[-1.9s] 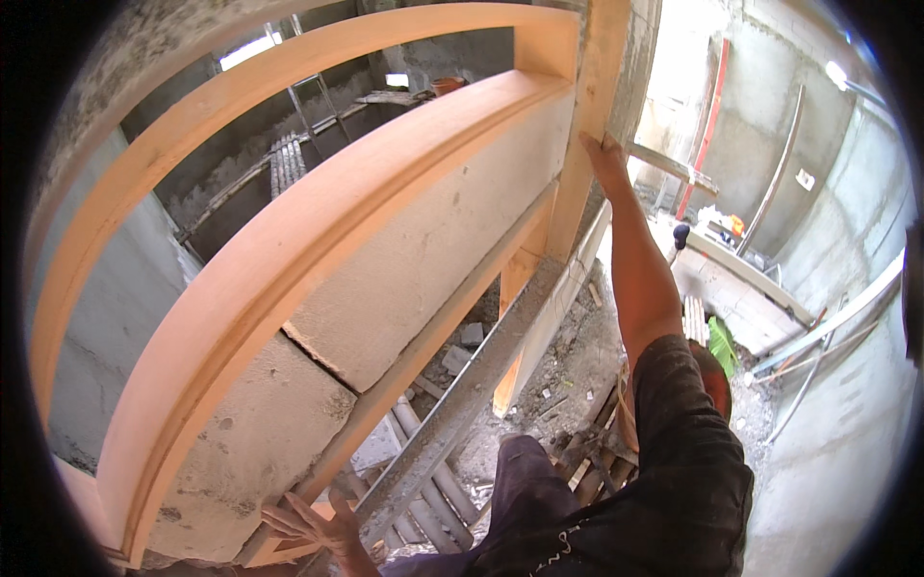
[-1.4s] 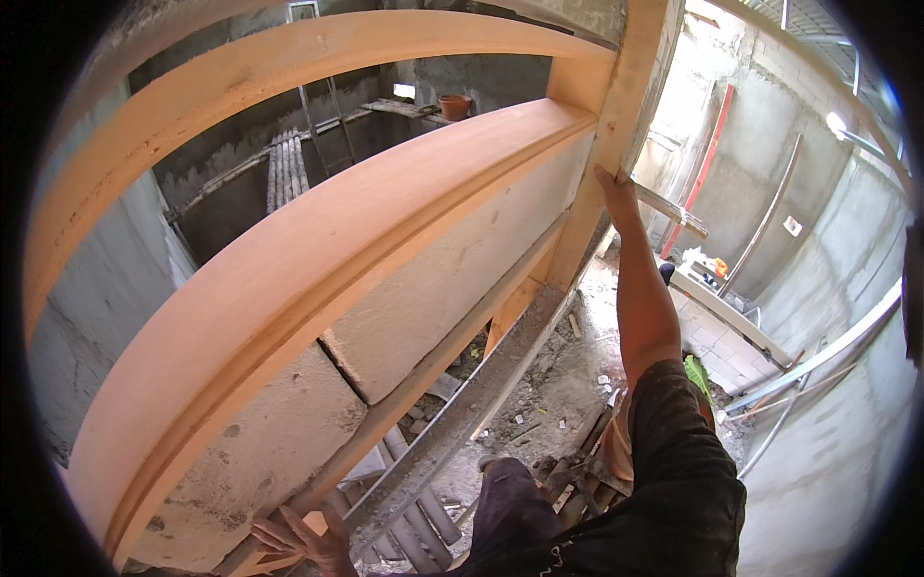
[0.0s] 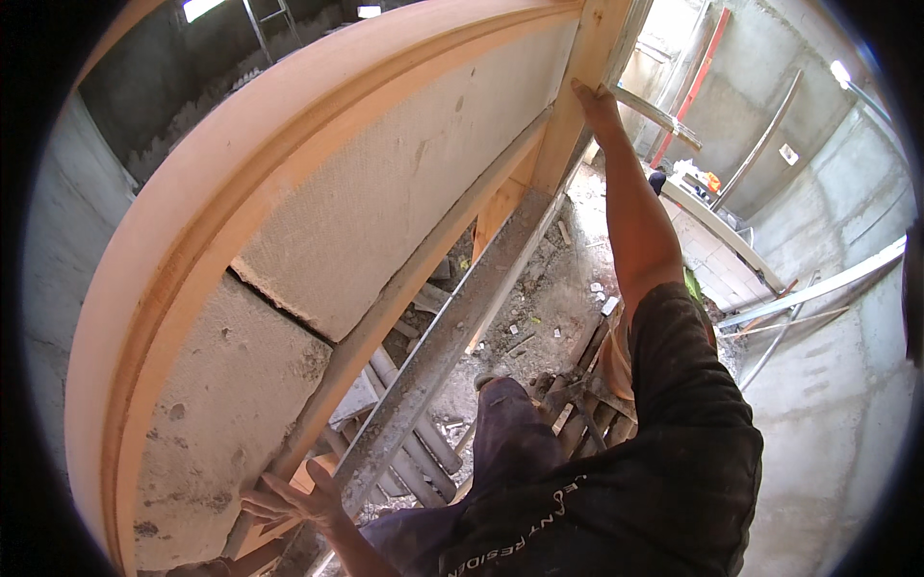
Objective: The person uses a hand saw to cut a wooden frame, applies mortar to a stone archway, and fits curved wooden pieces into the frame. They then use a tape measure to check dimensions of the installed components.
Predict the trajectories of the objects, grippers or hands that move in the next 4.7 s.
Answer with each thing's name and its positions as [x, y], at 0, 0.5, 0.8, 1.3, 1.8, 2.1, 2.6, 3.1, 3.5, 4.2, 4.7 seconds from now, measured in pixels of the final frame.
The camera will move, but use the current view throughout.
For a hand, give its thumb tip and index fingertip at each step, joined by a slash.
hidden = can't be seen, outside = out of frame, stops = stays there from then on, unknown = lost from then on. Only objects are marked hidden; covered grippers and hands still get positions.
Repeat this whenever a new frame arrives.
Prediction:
flat wooden plank: [595, 50] [606, 44] outside [616, 4] [616, 0] outside [581, 19] [566, 16] stops
left hand: [307, 461]/[260, 471] [308, 460]/[260, 470] [309, 459]/[262, 469] [308, 458]/[262, 470] [308, 459]/[260, 468] [312, 457]/[264, 468] [327, 509]/[257, 513] unknown
right hand: [572, 81]/[573, 80] [571, 104]/[573, 103] [567, 96]/[565, 98] [566, 99]/[564, 100] [566, 99]/[565, 96] [569, 99]/[568, 95] [555, 99]/[555, 98] stops

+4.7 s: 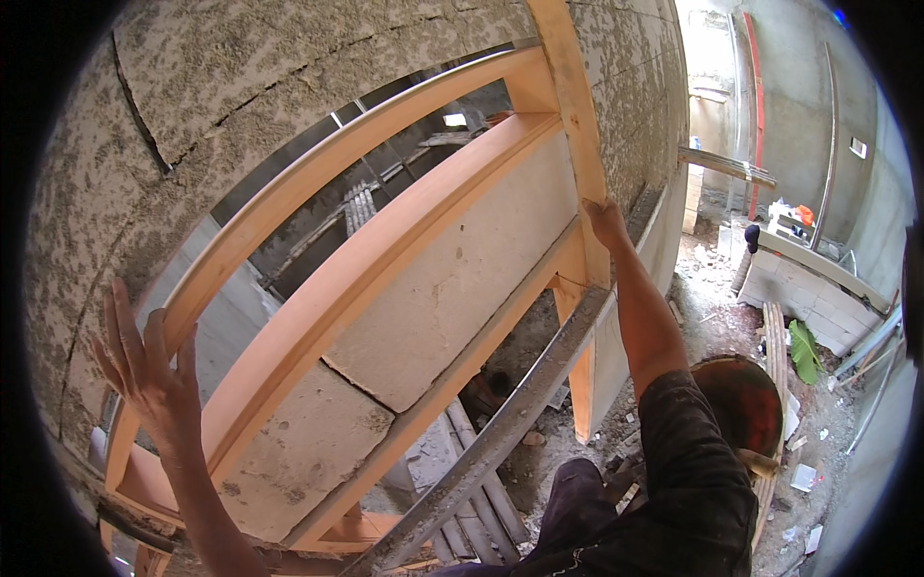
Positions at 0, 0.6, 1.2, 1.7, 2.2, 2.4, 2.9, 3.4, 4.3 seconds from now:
flat wooden plank: [577, 115] [580, 115] [584, 108] [624, 112] [336, 433] [279, 523] [359, 557] [367, 565] [358, 567]
left hand: [171, 328]/[154, 313] [169, 325]/[152, 311] [182, 326]/[162, 306] [193, 316]/[156, 290] outside/[293, 568] outside outside outside outside/[401, 566]
right hand: [586, 200]/[587, 199] [587, 200]/[588, 198] [592, 197]/[591, 191] [617, 194]/[606, 176] [413, 486]/[399, 461] [383, 568]/[362, 560] [401, 544]/[376, 536] [388, 556]/[372, 537] outside/[369, 564]

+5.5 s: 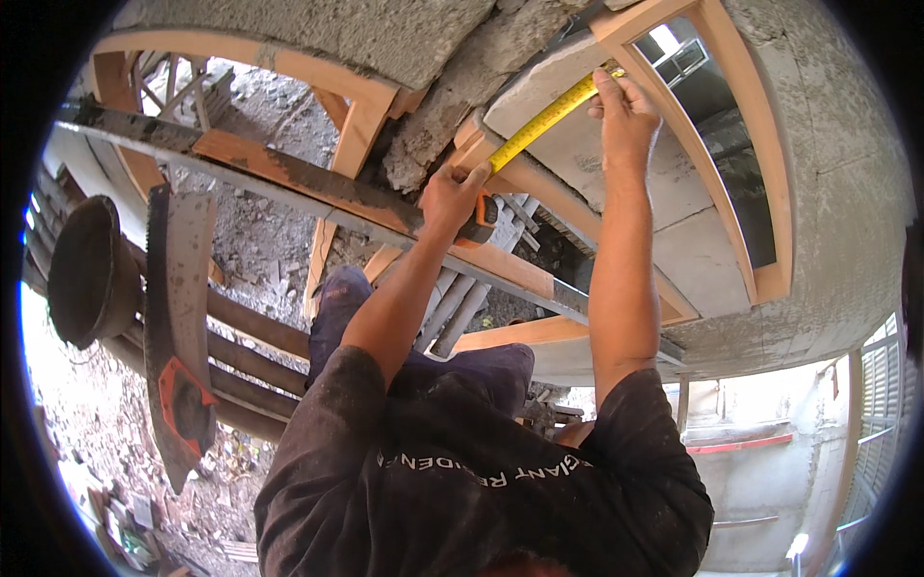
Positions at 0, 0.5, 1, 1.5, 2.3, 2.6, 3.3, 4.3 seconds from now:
orange and black tape measure: [478, 215] [472, 218] [477, 215] [470, 220] [466, 222] [530, 269] [665, 360] [671, 355]
left hand: [487, 168]/[465, 184] [488, 167]/[470, 184] [486, 168]/[468, 182] [488, 165]/[470, 178] [492, 167]/[476, 178] [523, 227]/[516, 233] [641, 313]/[637, 310] [719, 306]/[710, 301]
right hand: [597, 72]/[595, 82] [600, 72]/[597, 80] [595, 77]/[593, 87] [597, 77]/[597, 87] [603, 81]/[602, 94] [639, 148]/[634, 151] [627, 327]/[621, 314] [641, 319]/[628, 316]

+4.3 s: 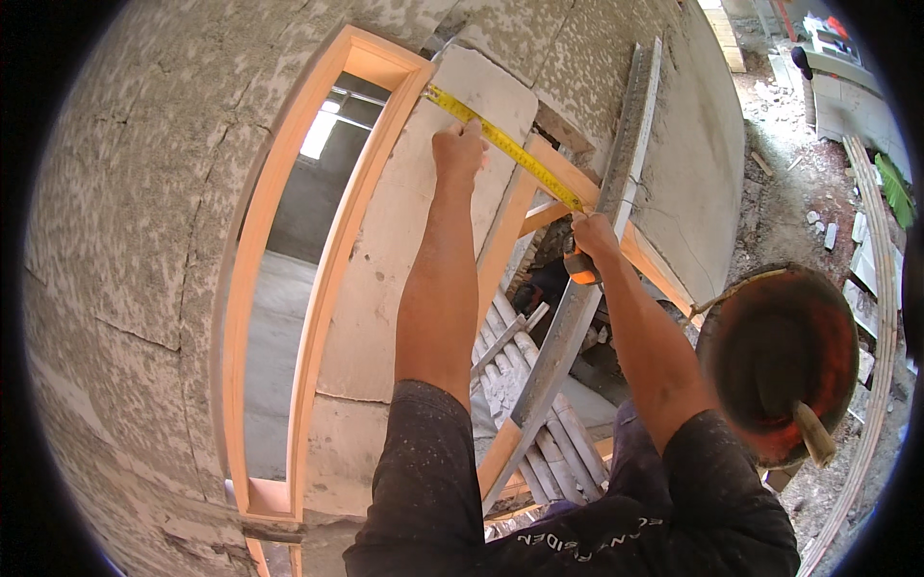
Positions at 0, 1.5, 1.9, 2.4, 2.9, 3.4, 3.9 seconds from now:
orange and black tape measure: [580, 263] [582, 242] [581, 244] [579, 247] stops
left hand: [479, 120]/[484, 137] [520, 171]/[525, 167] [510, 176]/[506, 167] [508, 144]/[510, 157] [507, 149]/[513, 164] stops
right hand: [578, 213]/[583, 225] [568, 200]/[572, 212] [565, 200]/[570, 215] [566, 212]/[559, 203] [562, 207]/[563, 210] stops

